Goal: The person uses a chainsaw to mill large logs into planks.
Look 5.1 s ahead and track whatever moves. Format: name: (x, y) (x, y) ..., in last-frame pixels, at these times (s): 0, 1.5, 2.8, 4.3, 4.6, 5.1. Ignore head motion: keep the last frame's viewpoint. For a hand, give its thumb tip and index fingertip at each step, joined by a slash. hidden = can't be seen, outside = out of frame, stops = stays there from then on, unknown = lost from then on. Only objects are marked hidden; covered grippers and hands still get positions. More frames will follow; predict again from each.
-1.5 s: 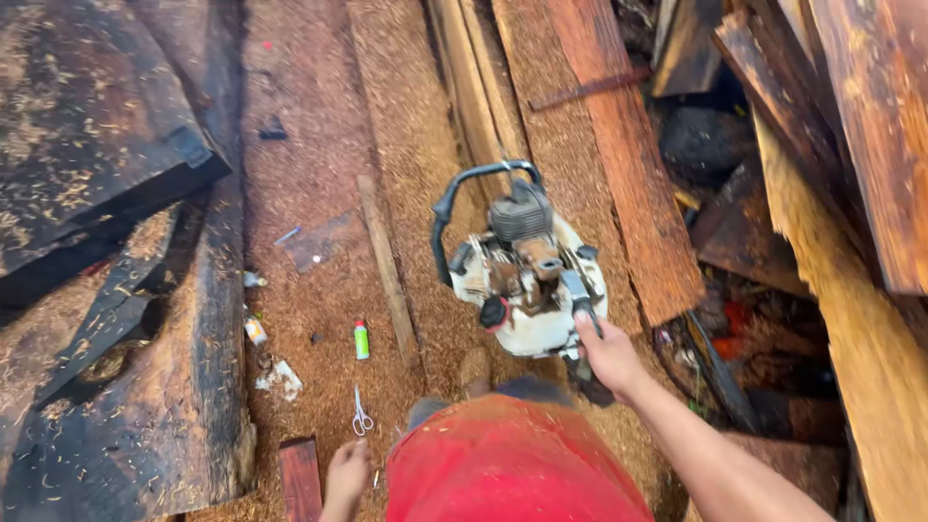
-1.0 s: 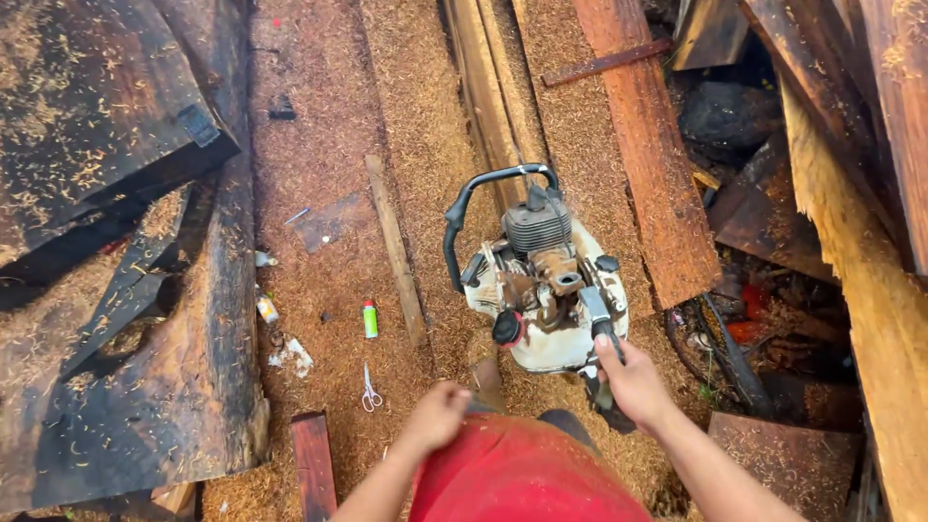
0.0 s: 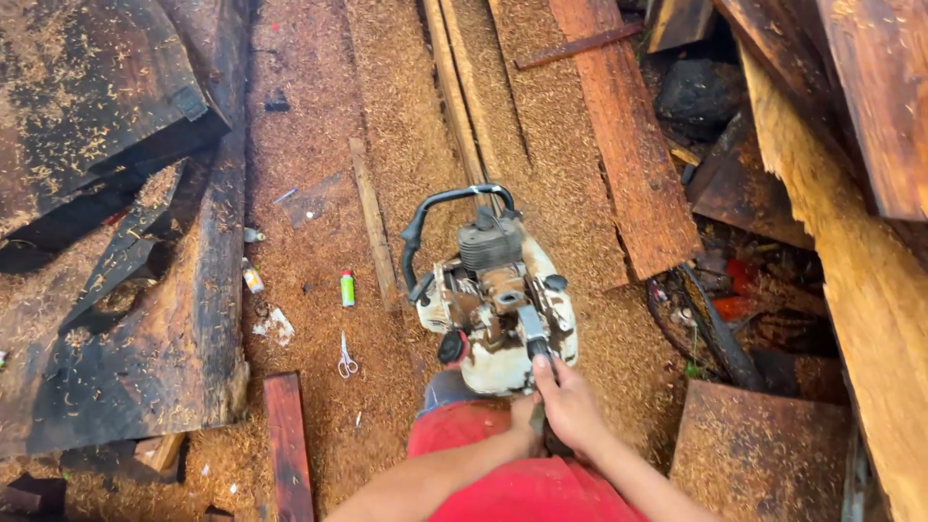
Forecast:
white chainsaw with black handle: (496, 290) (464, 176) (495, 284) (510, 395) (513, 365) (516, 352)
left hand: (549, 392)/(566, 406) (490, 245)/(514, 254) (528, 366)/(555, 376) (540, 478)/(567, 489) (537, 439)/(565, 451) (543, 425)/(565, 448)
right hand: (538, 360)/(532, 380) (490, 207)/(486, 223) (533, 342)/(524, 362) (548, 494)/(540, 486) (547, 444)/(537, 449) (548, 425)/(537, 437)

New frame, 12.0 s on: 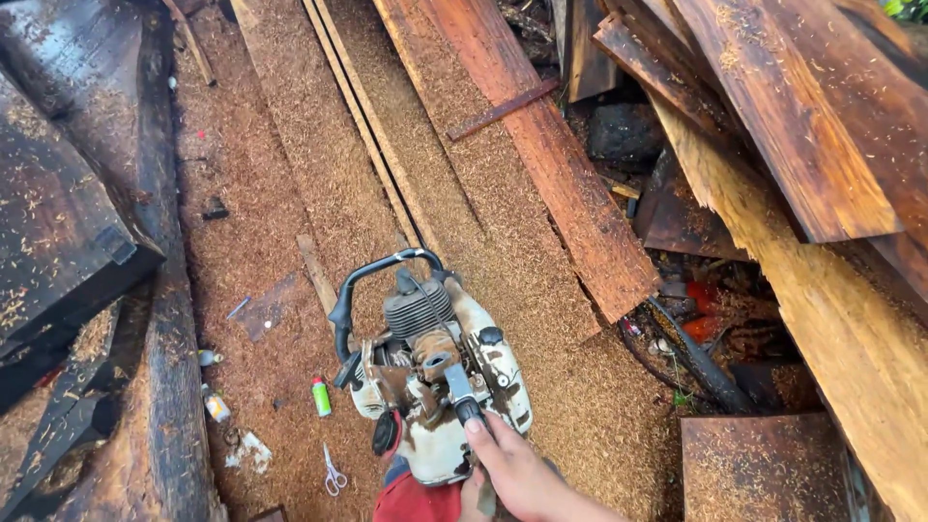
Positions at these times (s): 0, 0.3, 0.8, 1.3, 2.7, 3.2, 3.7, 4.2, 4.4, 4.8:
white chainsaw with black handle: (432, 360) (433, 350) (425, 316) (411, 310) (400, 256) (391, 236) (385, 217) (381, 205) (385, 208) (392, 216)
left hand: (498, 485)/(511, 487) (488, 456)/(502, 457) (479, 422)/(490, 421) (466, 425)/(479, 416) (449, 346)/(465, 354) (432, 324)/(449, 331) (423, 302)/(446, 311) (420, 287)/(445, 292) (424, 292)/(451, 296) (426, 295)/(455, 301)
right hand: (472, 423)/(461, 426) (473, 409)/(462, 419) (451, 370)/(449, 367) (432, 361)/(430, 365) (424, 296)/(421, 302) (405, 272)/(408, 278) (400, 251)/(399, 259) (396, 233)/(395, 249) (401, 238)/(399, 255) (407, 250)/(407, 266)

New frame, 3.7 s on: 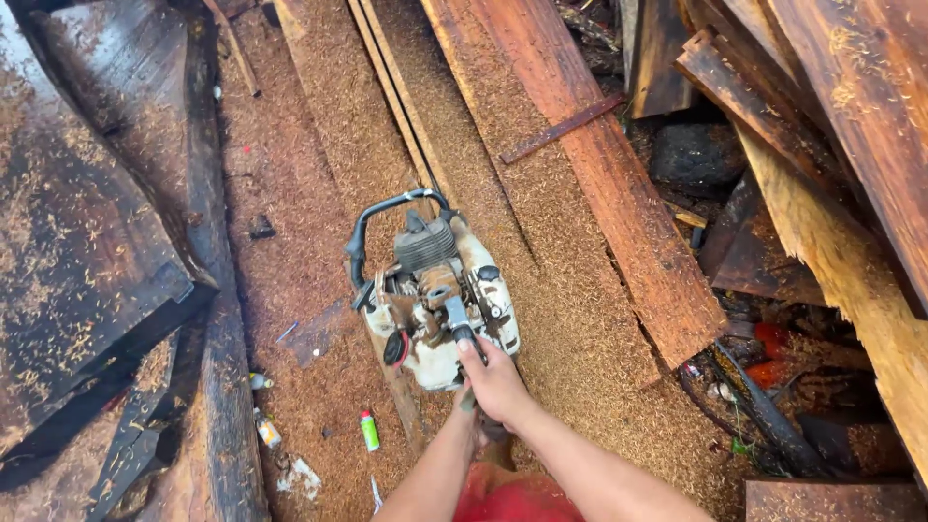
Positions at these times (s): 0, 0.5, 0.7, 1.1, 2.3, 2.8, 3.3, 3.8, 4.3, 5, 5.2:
white chainsaw with black handle: (436, 284) (433, 275) (438, 280) (447, 291) (490, 399) (504, 458) outside outside outside outside outside
left hand: (473, 369)/(499, 379) (471, 356)/(499, 364) (476, 364)/(507, 369) (480, 368)/(511, 375) (529, 473)/(561, 473) outside outside (400, 459)/(415, 489) (401, 468)/(416, 495) (407, 479)/(423, 505) (413, 482)/(428, 508)
right hand: (462, 345)/(457, 346) (458, 328)/(454, 337) (465, 335)/(460, 347) (472, 351)/(470, 362) (532, 473)/(522, 487) outside outside outside outside outside outside

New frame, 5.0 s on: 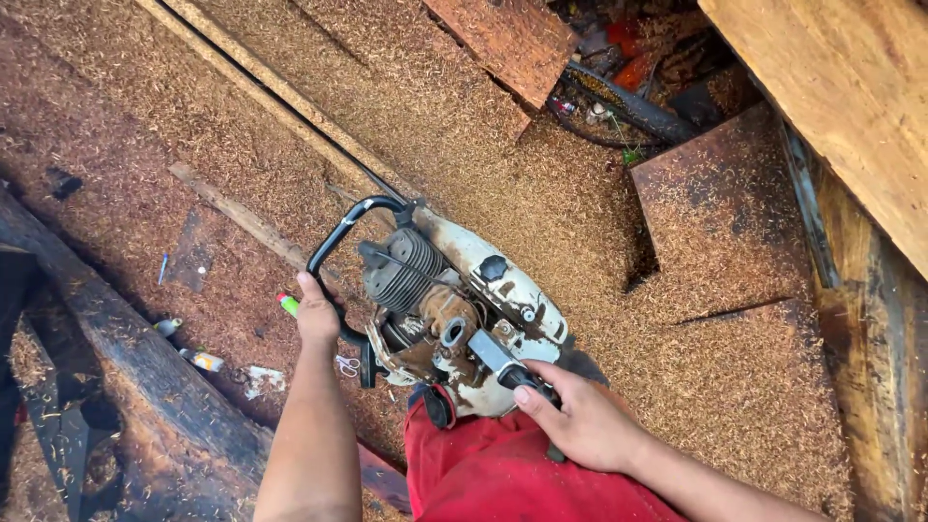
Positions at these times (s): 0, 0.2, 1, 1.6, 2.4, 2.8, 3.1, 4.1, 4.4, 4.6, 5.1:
white chainsaw with black handle: (442, 307) (444, 306) (477, 336) (507, 353) (535, 365) (536, 369) (511, 352) (462, 315) (464, 308) (466, 314) (468, 314)
left hand: (300, 273)/(335, 292) (306, 272)/(340, 292) (344, 292)/(372, 321) (369, 305)/(399, 333) (403, 324)/(412, 343) (405, 329)/(424, 352) (384, 319)/(390, 331) (550, 364)/(570, 372) (550, 364)/(568, 363) stops
right hand: (518, 391)/(524, 360) (521, 395)/(528, 363) (549, 417)/(549, 394) (592, 433)/(585, 406) (625, 455)/(620, 425) (625, 457)/(621, 431) (596, 437)/(596, 407) (533, 382)/(533, 359) (539, 377)/(533, 362) stops

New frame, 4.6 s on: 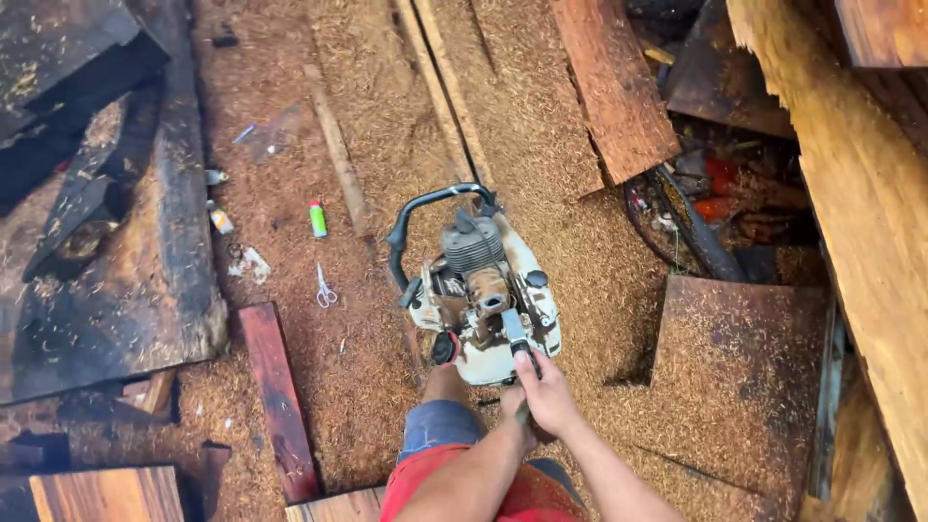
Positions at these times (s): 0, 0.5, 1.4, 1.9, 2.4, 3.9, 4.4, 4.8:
white chainsaw with black handle: (481, 284) (481, 288) (483, 287) (483, 294) (481, 298) (490, 310) stops
left hand: (526, 374)/(544, 380) (522, 375)/(541, 380) (521, 372)/(541, 378) (524, 375)/(541, 381) (525, 379)/(543, 385) (530, 397)/(550, 399) (534, 406)/(556, 410) (533, 408)/(553, 410)
right hand: (519, 357)/(517, 352) (517, 362)/(520, 355) (517, 361)/(519, 353) (519, 364)/(518, 362) (518, 368)/(518, 369) (525, 385)/(526, 377) (528, 387)/(527, 381) (530, 391)/(529, 384)

